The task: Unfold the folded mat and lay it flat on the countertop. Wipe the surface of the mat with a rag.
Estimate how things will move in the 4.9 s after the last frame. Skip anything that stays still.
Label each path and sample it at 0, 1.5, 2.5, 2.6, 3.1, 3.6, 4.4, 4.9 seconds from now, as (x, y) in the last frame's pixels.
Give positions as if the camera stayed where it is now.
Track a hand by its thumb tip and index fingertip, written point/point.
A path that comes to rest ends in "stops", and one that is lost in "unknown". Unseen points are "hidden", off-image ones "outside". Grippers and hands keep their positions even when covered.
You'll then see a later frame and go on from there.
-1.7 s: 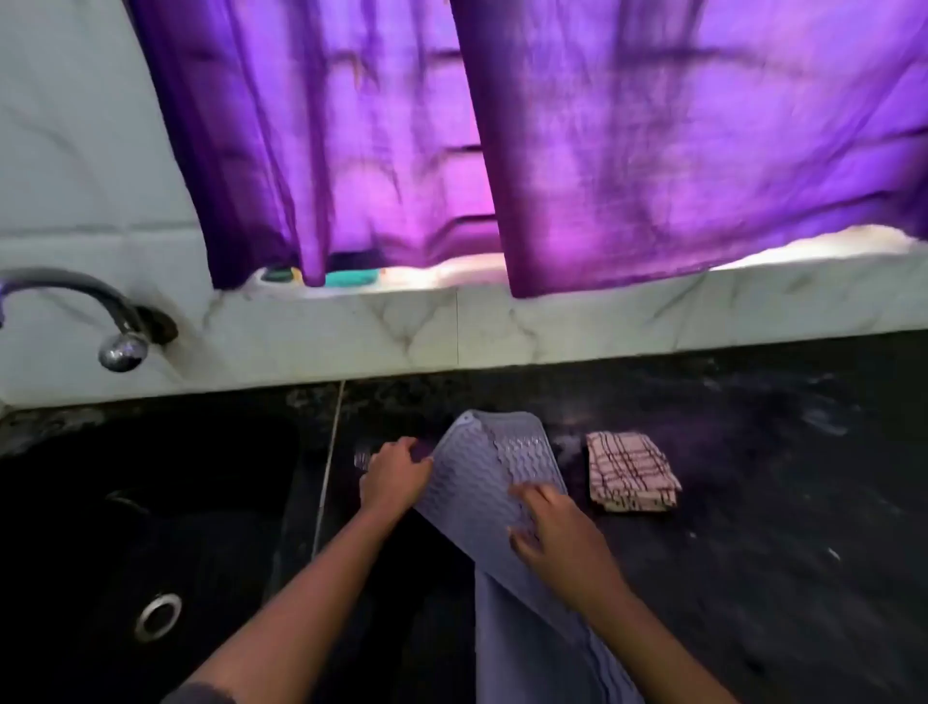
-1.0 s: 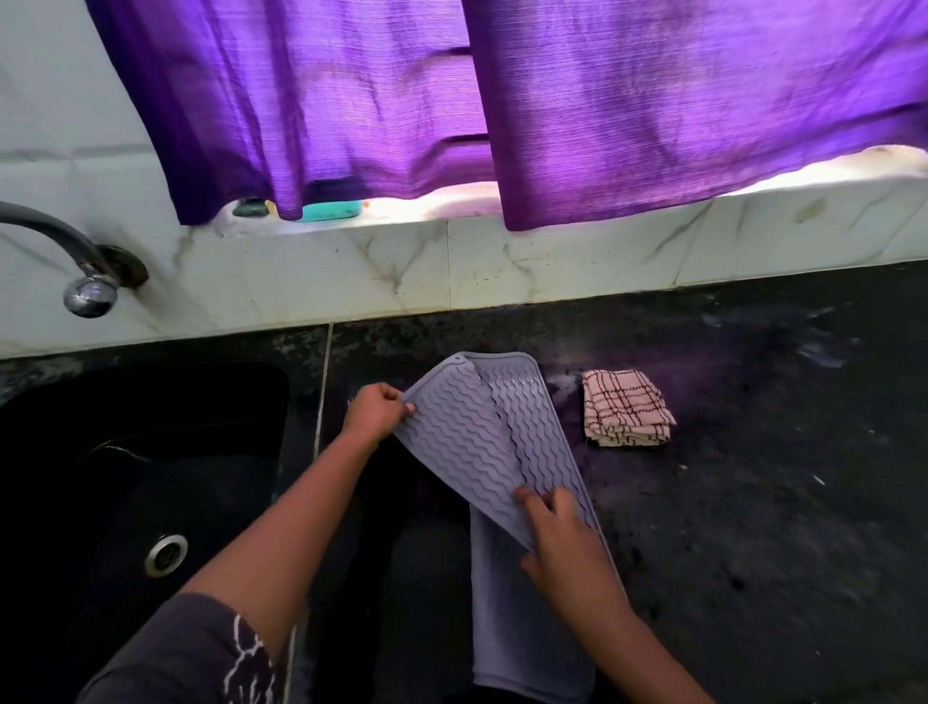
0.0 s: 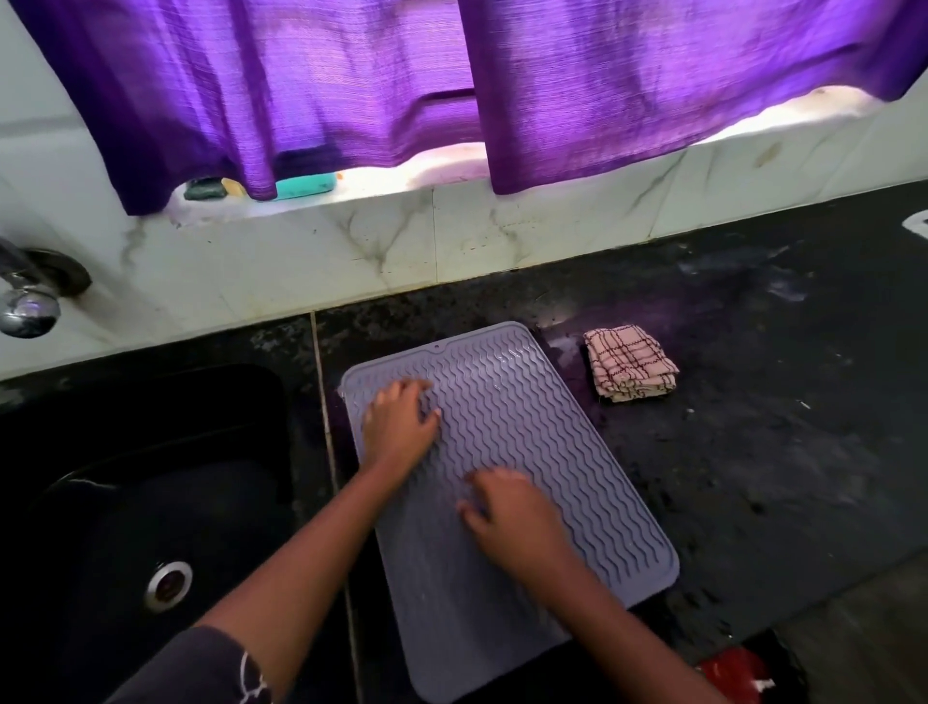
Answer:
pink checked rag: (629, 363) (523, 346) (514, 343) (521, 352) (531, 377) (522, 358) (529, 367) (538, 385)
left hand: (436, 406)/(427, 380) (476, 364)/(449, 339) (464, 362)/(448, 337) stops
right hand: (457, 495)/(461, 470) (504, 374)/(499, 338) (490, 363)/(488, 331) (502, 372)/(498, 341) (516, 407)/(510, 367) (516, 380)/(505, 357) (494, 378)/(501, 350) (521, 405)/(517, 370)

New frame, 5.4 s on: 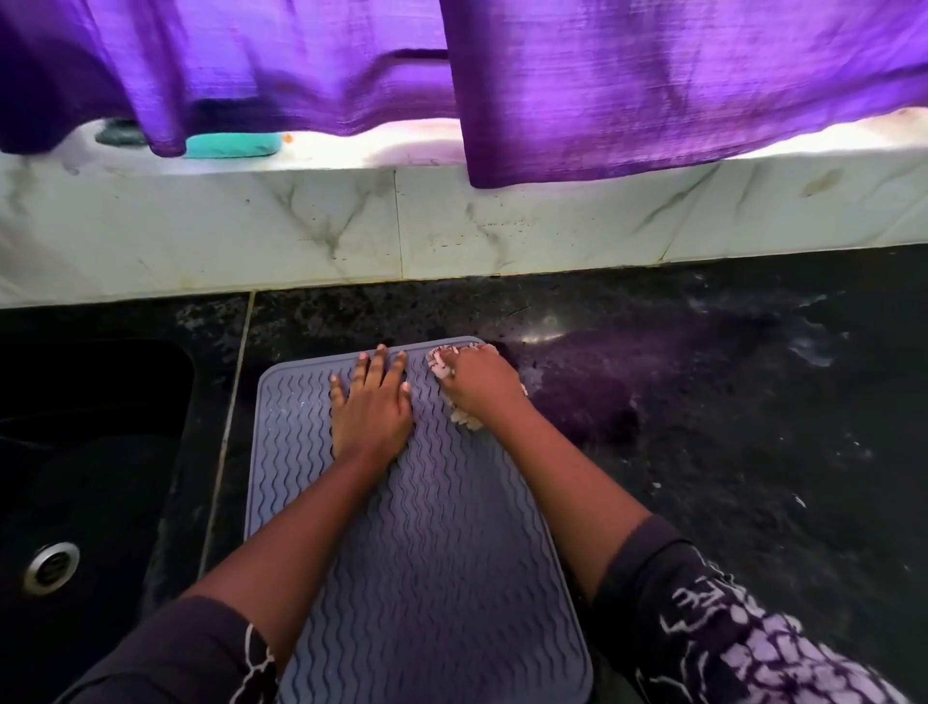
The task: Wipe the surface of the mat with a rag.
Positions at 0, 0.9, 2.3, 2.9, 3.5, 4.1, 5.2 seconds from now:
pink checked rag: (467, 380) (469, 433) (480, 448) (512, 571) (505, 547) (527, 645) (531, 663)
left hand: (403, 382)/(393, 347) (402, 382)/(394, 350) (413, 486)/(401, 436) stops
right hand: (448, 368)/(447, 351) (455, 420)/(458, 399) (449, 460)/(452, 416) (479, 590)/(479, 533) (473, 567)/(475, 511) (485, 680)/(488, 606) (497, 675)/(482, 613)

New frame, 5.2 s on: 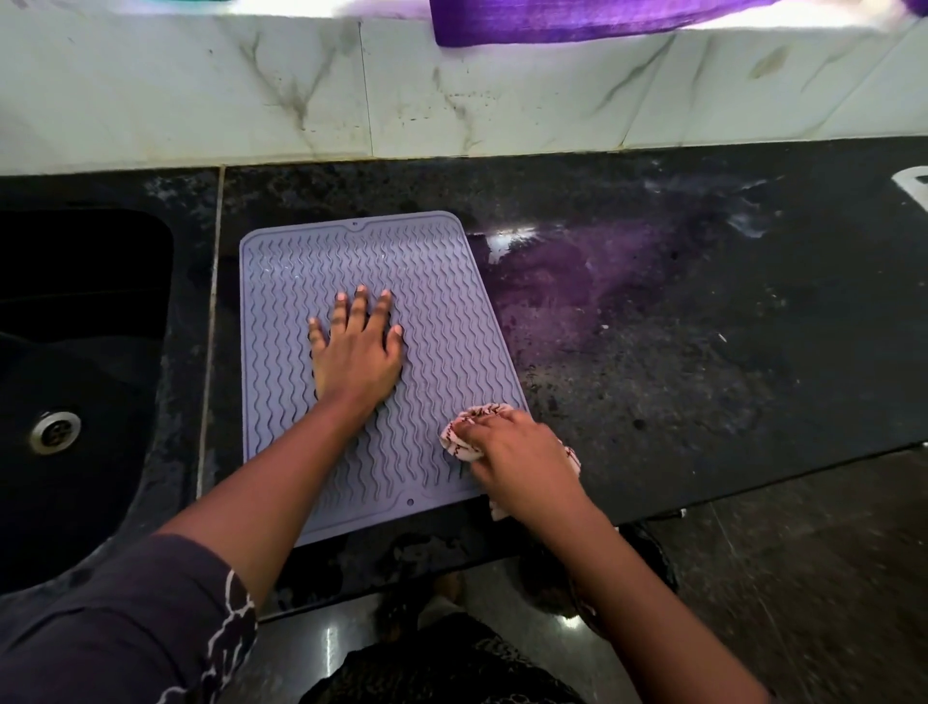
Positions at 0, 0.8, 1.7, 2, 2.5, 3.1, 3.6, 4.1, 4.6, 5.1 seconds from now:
pink checked rag: (496, 443) (495, 412) (467, 498) (486, 445) (494, 437) (371, 246) (387, 278) (389, 281) (379, 274) (414, 254)
left hand: (395, 325)/(380, 288) (396, 325)/(378, 289) (396, 325)/(379, 288) (394, 324)/(377, 287) (394, 323)/(378, 286) (306, 259)/(295, 236) stops
right hand: (468, 451)/(456, 413) (474, 423)/(472, 376) (448, 493)/(441, 469) (459, 459)/(460, 410) (474, 449)/(480, 401) (355, 241)/(361, 216) (363, 287)/(370, 253) (366, 294)/(375, 256) (357, 283)/(365, 243) (397, 259)/(408, 231)

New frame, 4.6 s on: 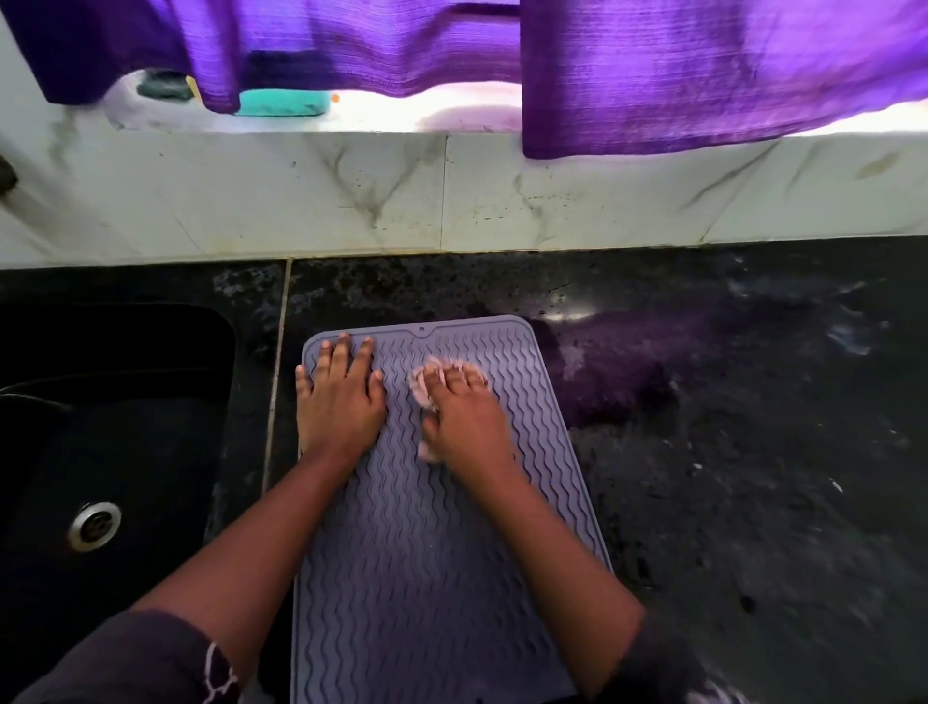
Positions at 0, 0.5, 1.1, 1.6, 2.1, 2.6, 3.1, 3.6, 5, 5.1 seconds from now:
pink checked rag: (448, 395) (486, 371) (472, 417) (453, 448) (465, 467) (460, 444) (450, 453) (452, 503) (484, 646) (496, 691)
left hand: (374, 371)/(362, 337) (374, 371)/(362, 338) (375, 370)/(362, 336) (375, 371)/(362, 337) (375, 372)/(362, 337) (394, 486)/(381, 434) stops
right hand: (424, 405)/(434, 358) (468, 378)/(479, 343) (462, 390)/(466, 379) (430, 476)/(437, 425) (441, 497)/(449, 445) (441, 464)/(445, 415) (432, 465)/(433, 420) (435, 517)/(437, 463) (464, 694)/(456, 611) outside/(459, 655)

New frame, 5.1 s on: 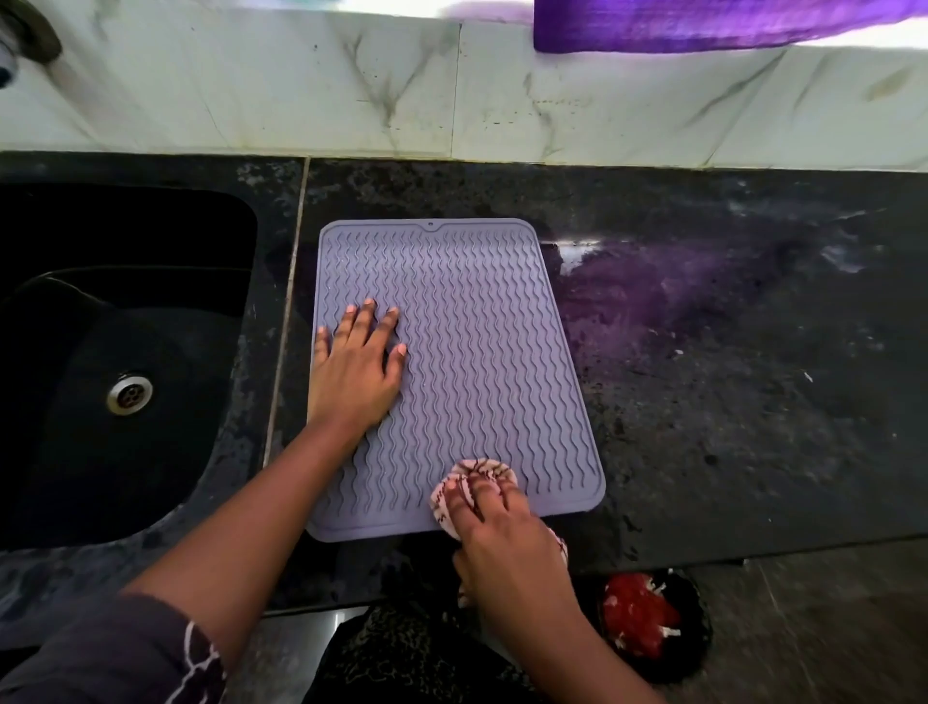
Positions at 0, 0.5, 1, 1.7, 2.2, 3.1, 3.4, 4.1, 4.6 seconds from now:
pink checked rag: (480, 499) (453, 526) (490, 450) (429, 334) (399, 247) (403, 255) (394, 245) (405, 249) (404, 249)
left hand: (398, 345)/(389, 305) (398, 344)/(388, 306) (398, 343)/(388, 305) (393, 330)/(418, 326) (376, 208)/(384, 190) (376, 227)/(375, 208) (378, 264)/(366, 259) (384, 253)/(370, 225) (386, 283)/(384, 286)
right hand: (455, 535)/(450, 474) (416, 569)/(416, 500) (459, 464)/(457, 413) (453, 304)/(417, 303) (412, 205)/(386, 216) (432, 276)/(427, 262) (418, 269)/(415, 252) (398, 217)/(398, 199) (420, 285)/(425, 279)

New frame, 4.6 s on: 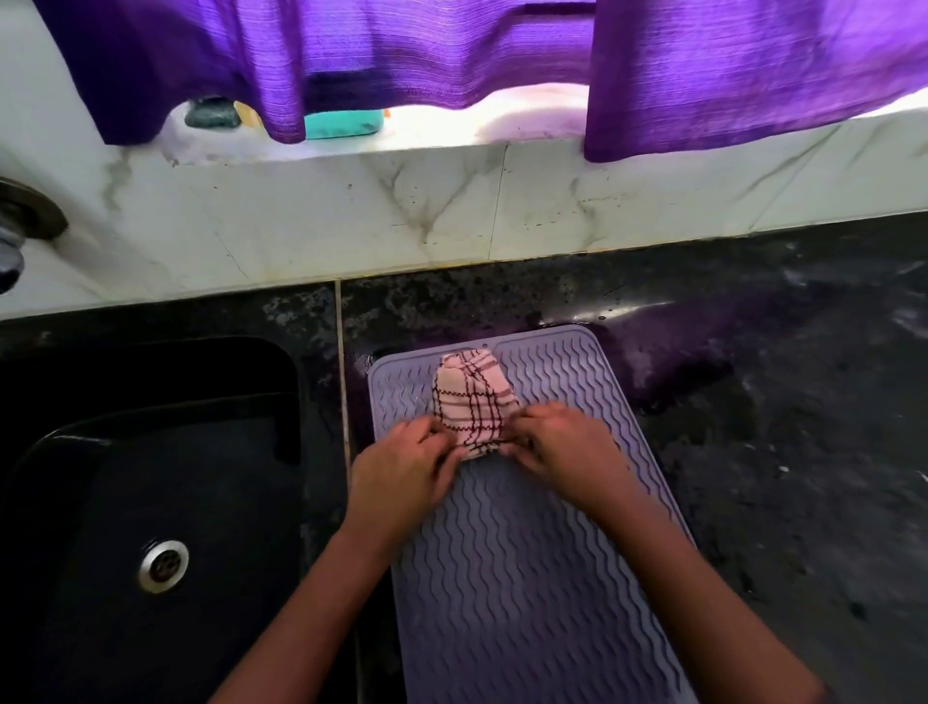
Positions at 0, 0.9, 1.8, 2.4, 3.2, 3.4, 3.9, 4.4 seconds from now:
pink checked rag: (474, 401) (470, 375) (495, 454) (517, 441) (502, 505) (515, 530) (537, 618) (547, 671)
left hand: (463, 448)/(456, 444) (407, 384)/(399, 345) (407, 384)/(400, 345) (409, 383)/(400, 347) (409, 385)/(401, 347) (414, 394)/(403, 354) (426, 497)/(410, 446) (430, 527)/(412, 472)
right hand: (501, 444)/(500, 429) (444, 385)/(455, 346) (465, 480)/(472, 428) (502, 429)/(507, 414) (468, 540)/(485, 477) (481, 540)/(494, 489) (503, 654)/(513, 595) (529, 684)/(527, 618)

